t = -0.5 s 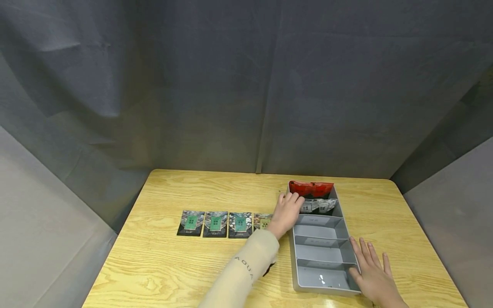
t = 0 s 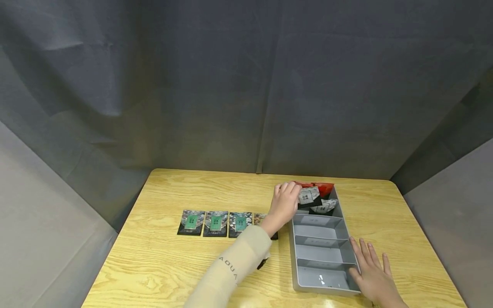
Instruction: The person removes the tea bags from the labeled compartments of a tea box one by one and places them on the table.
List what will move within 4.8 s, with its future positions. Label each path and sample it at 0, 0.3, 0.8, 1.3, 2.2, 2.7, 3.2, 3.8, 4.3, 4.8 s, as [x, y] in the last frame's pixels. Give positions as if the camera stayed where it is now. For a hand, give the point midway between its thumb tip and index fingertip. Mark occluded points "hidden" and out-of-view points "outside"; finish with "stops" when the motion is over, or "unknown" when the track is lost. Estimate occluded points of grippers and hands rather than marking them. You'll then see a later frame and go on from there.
white and black tea bag: [309, 197] [296, 198] [277, 213] [268, 243] [272, 260] [271, 260] [268, 255] stops
left hand: [305, 191] [293, 190] [275, 203] [271, 229] [274, 242] [273, 240] [272, 239] [288, 212] [312, 201] [321, 202]

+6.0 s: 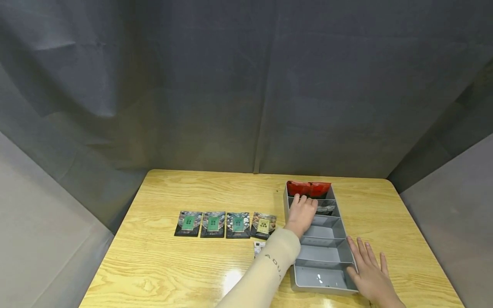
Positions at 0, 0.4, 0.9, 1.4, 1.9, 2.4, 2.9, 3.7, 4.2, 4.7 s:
white and black tea bag: [324, 210] [321, 209] [311, 198] [291, 201] [265, 222] [246, 242] [236, 254] stops
left hand: [318, 204] [317, 202] [306, 193] [286, 193] [262, 212] [242, 228] [235, 236] [235, 239] [236, 239] [243, 225]

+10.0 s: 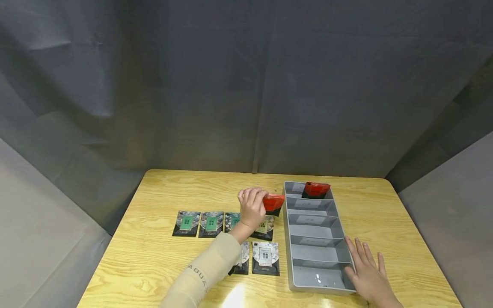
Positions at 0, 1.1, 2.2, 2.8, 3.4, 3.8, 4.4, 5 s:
red and black tea bag: [272, 204] [209, 250] [208, 257] stops
left hand: [270, 193] [209, 234] [210, 237] [209, 234] [209, 230] [232, 213] [276, 192] [306, 189]

